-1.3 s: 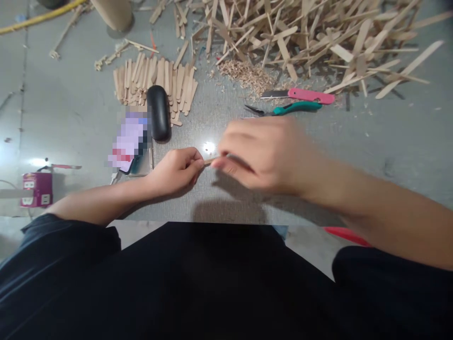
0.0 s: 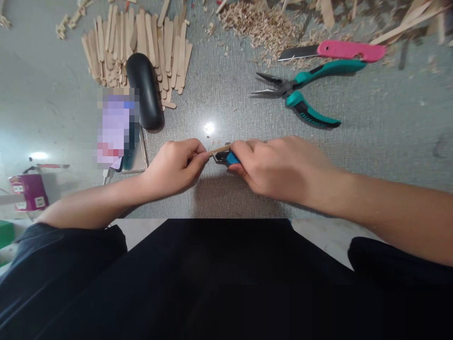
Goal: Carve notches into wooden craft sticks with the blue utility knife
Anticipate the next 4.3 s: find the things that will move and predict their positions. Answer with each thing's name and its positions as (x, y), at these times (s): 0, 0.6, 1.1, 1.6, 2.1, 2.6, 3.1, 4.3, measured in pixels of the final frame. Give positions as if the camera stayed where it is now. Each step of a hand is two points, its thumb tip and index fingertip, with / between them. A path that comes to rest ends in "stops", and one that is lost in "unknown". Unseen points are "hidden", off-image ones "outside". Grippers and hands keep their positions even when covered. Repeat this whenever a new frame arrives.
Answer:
left hand: (207, 154)/(199, 169) (207, 157)/(200, 166) (204, 163)/(197, 167) (202, 166)/(192, 177) (204, 164)/(194, 172) (204, 165)/(193, 168) (203, 164)/(190, 166) (201, 162)/(192, 168)
right hand: (234, 162)/(242, 155) (235, 160)/(242, 156) (226, 163)/(239, 158) (226, 164)/(241, 157) (226, 167)/(238, 155) (227, 162)/(236, 159) (228, 162)/(232, 157) (225, 159)/(228, 153)

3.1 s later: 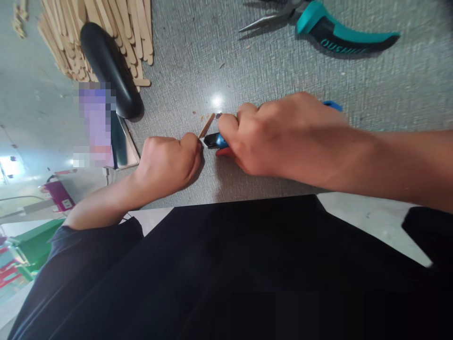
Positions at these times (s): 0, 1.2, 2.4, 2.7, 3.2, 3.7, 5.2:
right hand: (222, 140)/(230, 133) (217, 136)/(226, 128) (223, 149)/(242, 130) (217, 148)/(239, 129) (217, 149)/(239, 131) (221, 147)/(243, 136) (221, 148)/(237, 134)

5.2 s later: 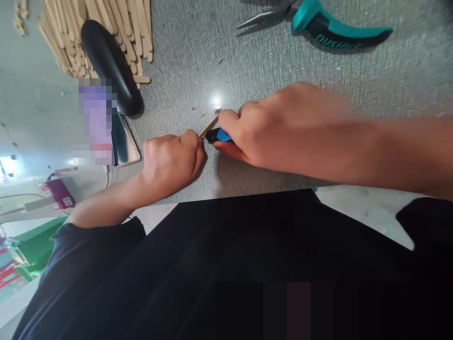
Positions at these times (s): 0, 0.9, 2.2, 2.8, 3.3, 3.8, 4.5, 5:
blue utility knife: (224, 136) (244, 108) (242, 138) (242, 138) (234, 139) (242, 138) (238, 148) (239, 146)
notched wooden craft stick: (205, 131) (209, 143) (221, 144) (222, 142) (219, 146) stops
left hand: (193, 143)/(188, 150) (213, 172)/(201, 158) (229, 189)/(214, 158) (226, 187)/(212, 168) (206, 176)/(211, 172) unknown
right hand: (221, 144)/(236, 131) (230, 111)/(248, 134) (231, 146)/(243, 146) (233, 144)/(244, 144) (242, 161)/(241, 161) (240, 143)/(245, 146) (236, 152)/(238, 158) (235, 156)/(238, 159)

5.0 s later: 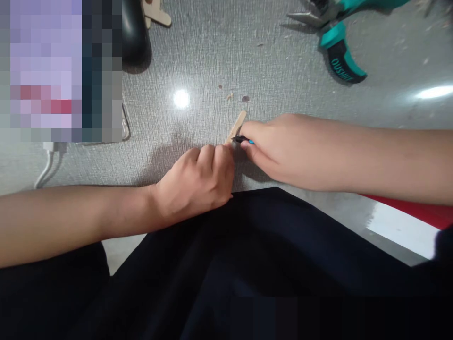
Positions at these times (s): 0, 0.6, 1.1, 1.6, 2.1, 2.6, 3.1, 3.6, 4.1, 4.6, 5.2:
blue utility knife: (247, 141) (247, 140) (240, 139) (245, 139) (253, 138) (313, 120) (422, 110) (384, 91) (375, 129) (375, 121) (406, 102)
notched wooden craft stick: (231, 135) (231, 135) (233, 134) (231, 134) (232, 115) (220, 100) (284, 61) (278, 59) (289, 73) (289, 74) (302, 68)
left hand: (229, 175)/(219, 161) (224, 172)/(217, 163) (224, 175)/(220, 166) (226, 180)/(218, 162) (229, 134)/(218, 145) (242, 106)/(224, 123) (297, 70)/(275, 94) (284, 70)/(271, 91) (298, 82)/(275, 96) (297, 90)/(276, 100) (313, 81)/(290, 111)
right hand: (241, 150)/(243, 154) (243, 145)/(244, 151) (253, 163)/(243, 148) unknown

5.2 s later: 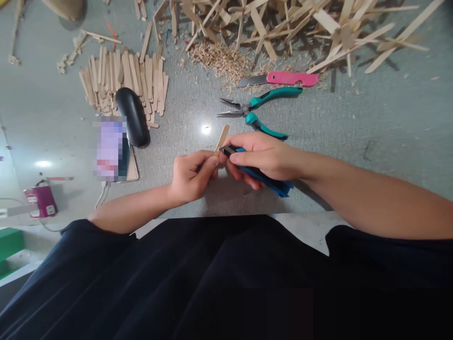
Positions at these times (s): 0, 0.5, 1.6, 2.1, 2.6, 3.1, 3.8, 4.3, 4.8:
blue utility knife: (258, 172) (252, 183) (238, 159) (230, 148) (234, 163) stops
notched wooden craft stick: (219, 147) (216, 150) (210, 148) (233, 191) (220, 190) (192, 135) (220, 143) (206, 153) (212, 157)
left hand: (220, 156)/(223, 166) (223, 155)/(223, 164) (216, 152)/(223, 156) (231, 194)/(239, 195) (227, 195)/(231, 195) (206, 141)/(212, 147) (222, 154)/(224, 153) (212, 157)/(219, 148) (216, 157)/(223, 154)
right hand: (222, 163)/(224, 163) (224, 158)/(228, 157) (220, 141)/(235, 146) (230, 139)/(232, 118) (182, 104)/(178, 110) (187, 47)/(199, 55) (216, 148)/(227, 154) (225, 146)/(219, 148) (223, 147)/(215, 154)

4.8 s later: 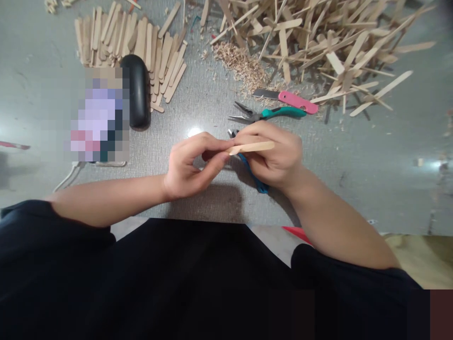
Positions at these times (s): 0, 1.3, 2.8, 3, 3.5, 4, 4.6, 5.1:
blue utility knife: (251, 170) (251, 170) (240, 150) (237, 150) (235, 150) (234, 157) stops
notched wooden craft stick: (239, 149) (187, 128) stops
plain wooden craft stick: hidden (212, 164) (208, 163) (208, 163) (208, 163) (208, 163) (208, 163) (204, 171)
left hand: (230, 154)/(236, 153) (188, 136)/(179, 133) (205, 199)/(216, 170) (205, 199)/(216, 170) (206, 199)/(216, 170) (205, 199)/(217, 171) (202, 201)/(216, 171) (199, 219)/(210, 176)
right hand: (235, 147)/(221, 153) (210, 172)/(219, 174) (228, 148)/(234, 158) (228, 143)/(238, 165) (229, 141)/(237, 163) (226, 146)/(235, 167) (221, 150)/(232, 163) (233, 152)/(220, 142)

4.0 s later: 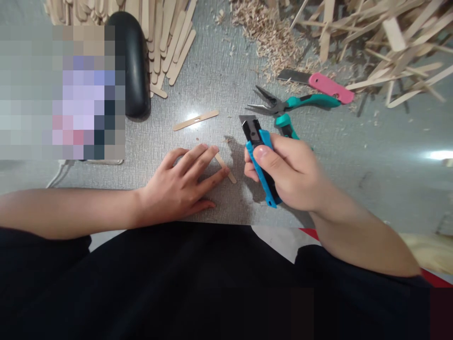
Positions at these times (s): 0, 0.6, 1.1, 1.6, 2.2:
blue utility knife: (261, 161) (259, 157) (262, 158) (268, 173) (275, 193)
plain wooden craft stick: (222, 163) (222, 163) (215, 172) (214, 171) (212, 165)
left hand: (212, 198)/(227, 169) (208, 199)/(226, 170) (204, 217)/(219, 174) (202, 224)/(225, 178) (199, 228)/(231, 173)
right hand: (250, 146)/(252, 168) (239, 149)/(248, 162) (253, 151)/(237, 138) unknown

